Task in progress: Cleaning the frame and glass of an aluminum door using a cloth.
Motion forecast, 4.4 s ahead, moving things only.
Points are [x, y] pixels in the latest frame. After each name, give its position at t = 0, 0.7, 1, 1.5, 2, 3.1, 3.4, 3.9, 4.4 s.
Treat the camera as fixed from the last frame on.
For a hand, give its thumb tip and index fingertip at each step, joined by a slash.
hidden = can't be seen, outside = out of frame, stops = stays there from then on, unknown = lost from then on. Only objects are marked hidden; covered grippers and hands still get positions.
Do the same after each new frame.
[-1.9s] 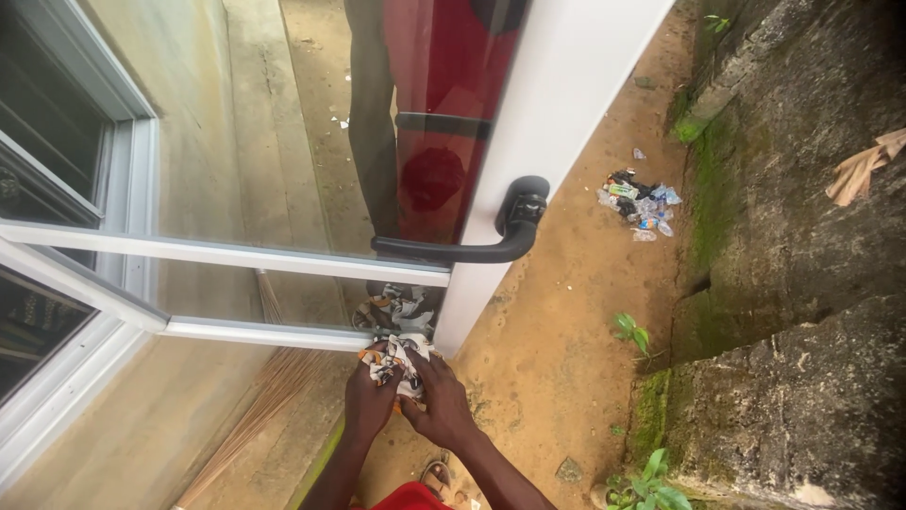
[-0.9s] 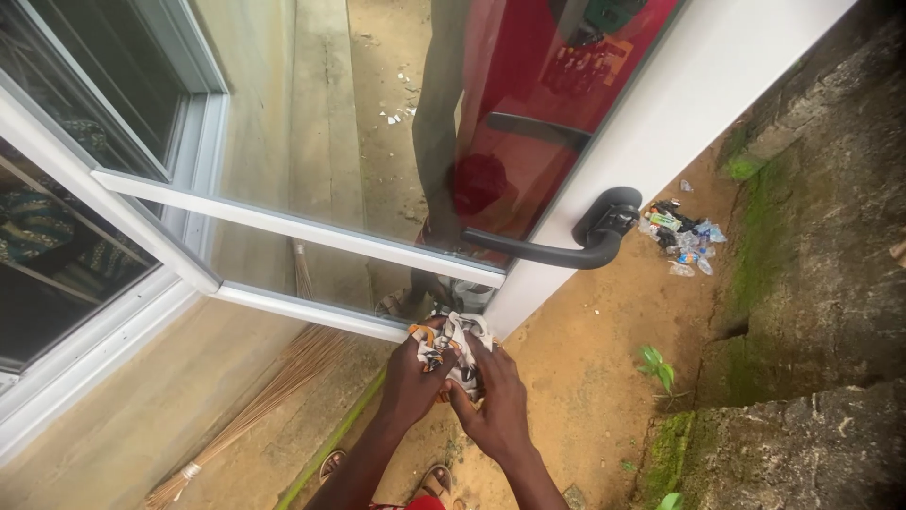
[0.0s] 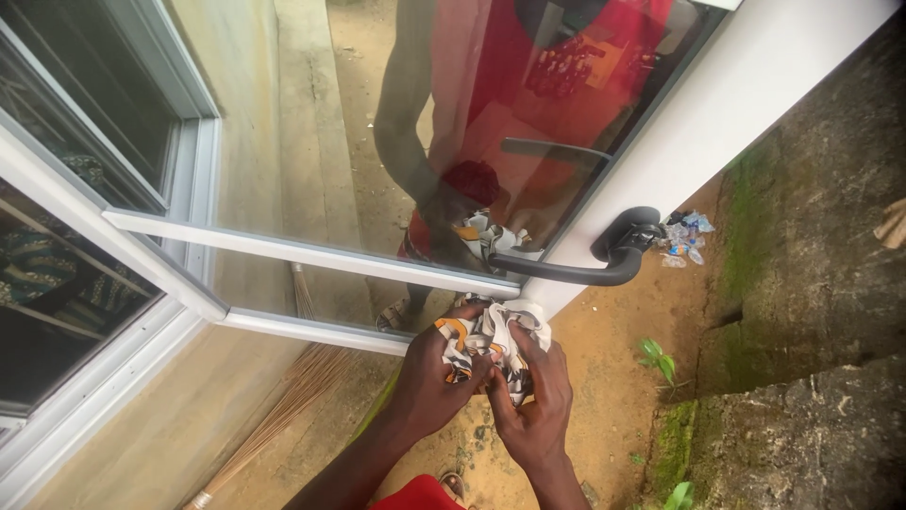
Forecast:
crumpled white cloth with orange and black pattern: [493, 343] [431, 319] [401, 315] [364, 307] [310, 295] [193, 273] [156, 270] [134, 278] [176, 300]
left hand: [488, 357]/[484, 310] [422, 334]/[420, 295] [397, 327]/[394, 289] [361, 324]/[359, 285] [311, 311]/[309, 275] [211, 286]/[197, 254] [169, 281]/[148, 238] [149, 286]/[75, 240] [184, 308]/[150, 267]
right hand: [499, 370]/[514, 324] [429, 343]/[445, 293] [405, 340]/[417, 287] [370, 334]/[374, 276] [321, 320]/[320, 262] [202, 317]/[189, 244] [179, 319]/[160, 238] [172, 329]/[142, 240] [217, 349]/[183, 273]

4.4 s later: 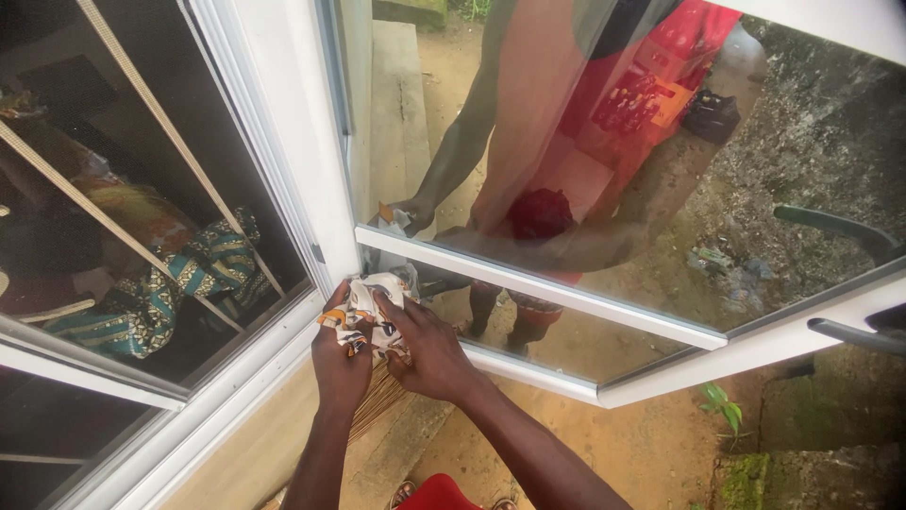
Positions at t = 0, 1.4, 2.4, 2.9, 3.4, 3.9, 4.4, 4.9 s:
crumpled white cloth with orange and black pattern: [367, 313] [410, 308] [431, 337] [465, 322] [469, 354] [501, 355] [533, 364] [516, 382]
left hand: [370, 320]/[347, 282] [411, 316]/[393, 276] [427, 344]/[414, 312] [466, 329]/[447, 287] [467, 360]/[450, 332] [499, 360]/[485, 334] [527, 368]/[515, 338] [513, 380]/[500, 359]
right hand: [396, 359]/[380, 290] [420, 357]/[425, 286] [438, 383]/[441, 322] [470, 373]/[482, 301] [478, 397]/[485, 338] [508, 398]/[521, 336] [541, 396]/[552, 342] [530, 413]/[532, 361]

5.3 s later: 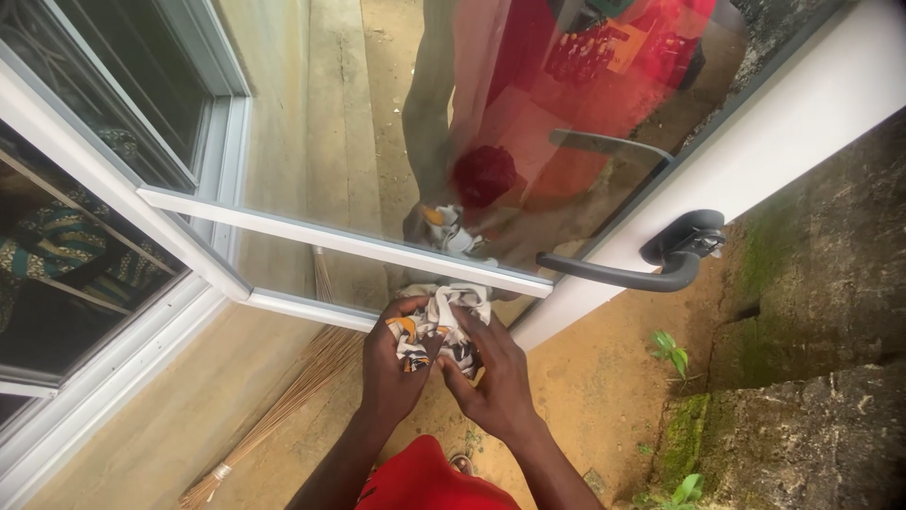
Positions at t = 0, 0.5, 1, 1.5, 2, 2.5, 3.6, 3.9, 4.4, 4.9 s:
crumpled white cloth with orange and black pattern: [440, 327] [461, 345] [464, 358] [477, 356] [517, 326] [482, 304] [303, 272] [254, 257] [203, 236] [157, 225]
left hand: [441, 335]/[427, 304] [461, 348]/[450, 321] [463, 368]/[452, 335] [478, 380]/[473, 332] [519, 360]/[511, 295] [481, 350]/[466, 276] [314, 303]/[289, 246] [272, 289]/[248, 238] [227, 265]/[203, 232] [189, 249]/[146, 212]
right hand: [442, 358]/[453, 302] [461, 372]/[472, 323] [463, 398]/[474, 339] [476, 397]/[488, 337] [506, 342]/[533, 301] [466, 320]/[499, 269] [302, 290]/[311, 232] [255, 281]/[257, 217] [219, 263]/[203, 197] [196, 265]/[155, 186]

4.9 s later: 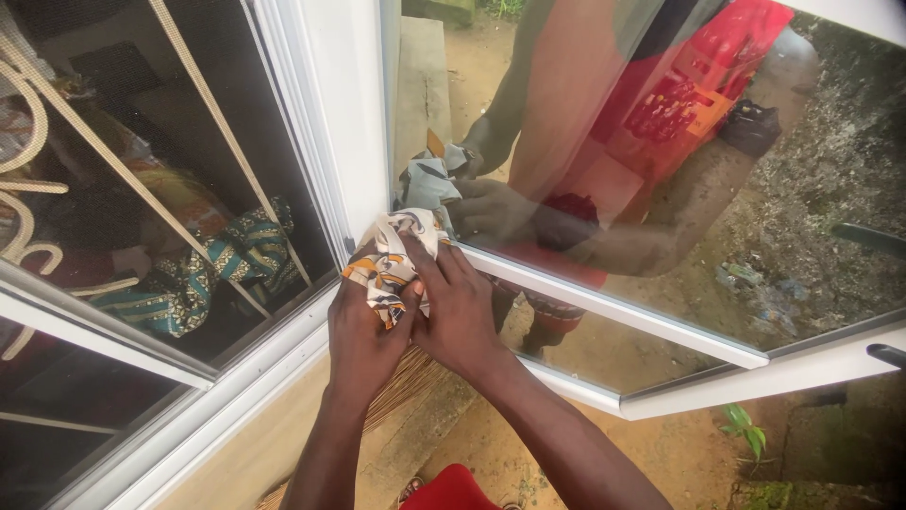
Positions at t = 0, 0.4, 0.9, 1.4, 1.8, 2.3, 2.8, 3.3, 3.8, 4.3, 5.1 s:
crumpled white cloth with orange and black pattern: [395, 262] [381, 274] [386, 288] [386, 308] [386, 317] [402, 332] [414, 345] [435, 352] [463, 347] [503, 337] [521, 363]
left hand: [419, 286]/[383, 249] [404, 293]/[376, 264] [400, 305]/[389, 283] [394, 320]/[383, 298] [395, 329]/[370, 302] [407, 343]/[393, 322] [423, 354]/[409, 328] [441, 358]/[431, 339] [470, 354]/[463, 338] [510, 344]/[494, 310] [529, 375]/[513, 342]
right hand: [413, 298]/[408, 231] [398, 305]/[392, 245] [394, 322]/[396, 267] [397, 346]/[394, 286] [397, 354]/[392, 298] [408, 371]/[405, 321] [425, 380]/[424, 329] [446, 387]/[444, 340] [471, 385]/[472, 337] [504, 379]/[516, 313] [524, 396]/[528, 343]

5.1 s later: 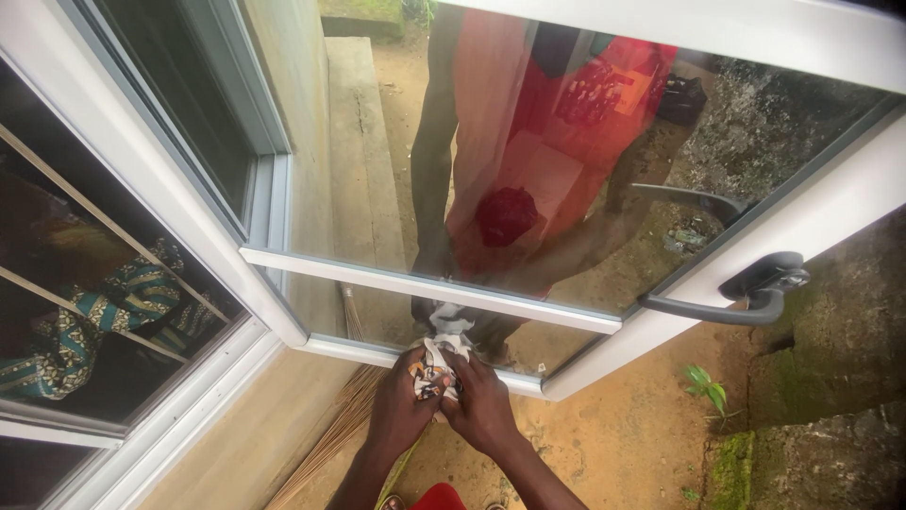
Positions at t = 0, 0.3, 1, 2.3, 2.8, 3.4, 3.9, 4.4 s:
crumpled white cloth with orange and black pattern: [439, 368] [449, 380] [489, 366] [519, 376] [519, 381] [535, 369] [561, 350] [558, 330]
left hand: [446, 380]/[430, 349] [454, 395]/[434, 363] [491, 379]/[476, 343] [524, 391]/[511, 357] [519, 395]/[506, 365] [537, 382]/[524, 353] [557, 374]/[552, 327] [546, 362]/[540, 304]
right hand: [446, 402]/[444, 348] [458, 406]/[453, 361] [495, 397]/[501, 346] [525, 402]/[530, 360] [520, 409]/[526, 367] [530, 390]/[542, 356] [549, 363]/[574, 333] [537, 349]/[579, 308]

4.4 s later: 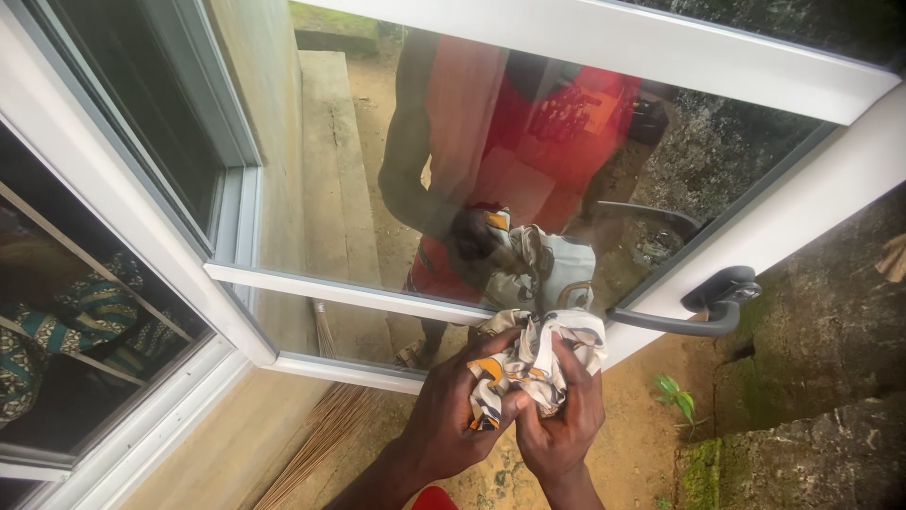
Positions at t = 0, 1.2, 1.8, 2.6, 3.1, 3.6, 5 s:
crumpled white cloth with orange and black pattern: [537, 360] [397, 345] [319, 331] [241, 310] [210, 299] [200, 299] [266, 351]
left hand: [525, 395]/[518, 333] [398, 374]/[394, 337] [325, 355]/[327, 316] [265, 333]/[256, 322] [237, 322]/[232, 307] [226, 318]/[219, 303] [279, 370]/[267, 346]
right hand: [515, 379]/[557, 337] [397, 363]/[414, 311] [331, 355]/[334, 297] [248, 337]/[247, 277] [227, 335]/[215, 269] [218, 335]/[204, 267] [285, 381]/[263, 340]

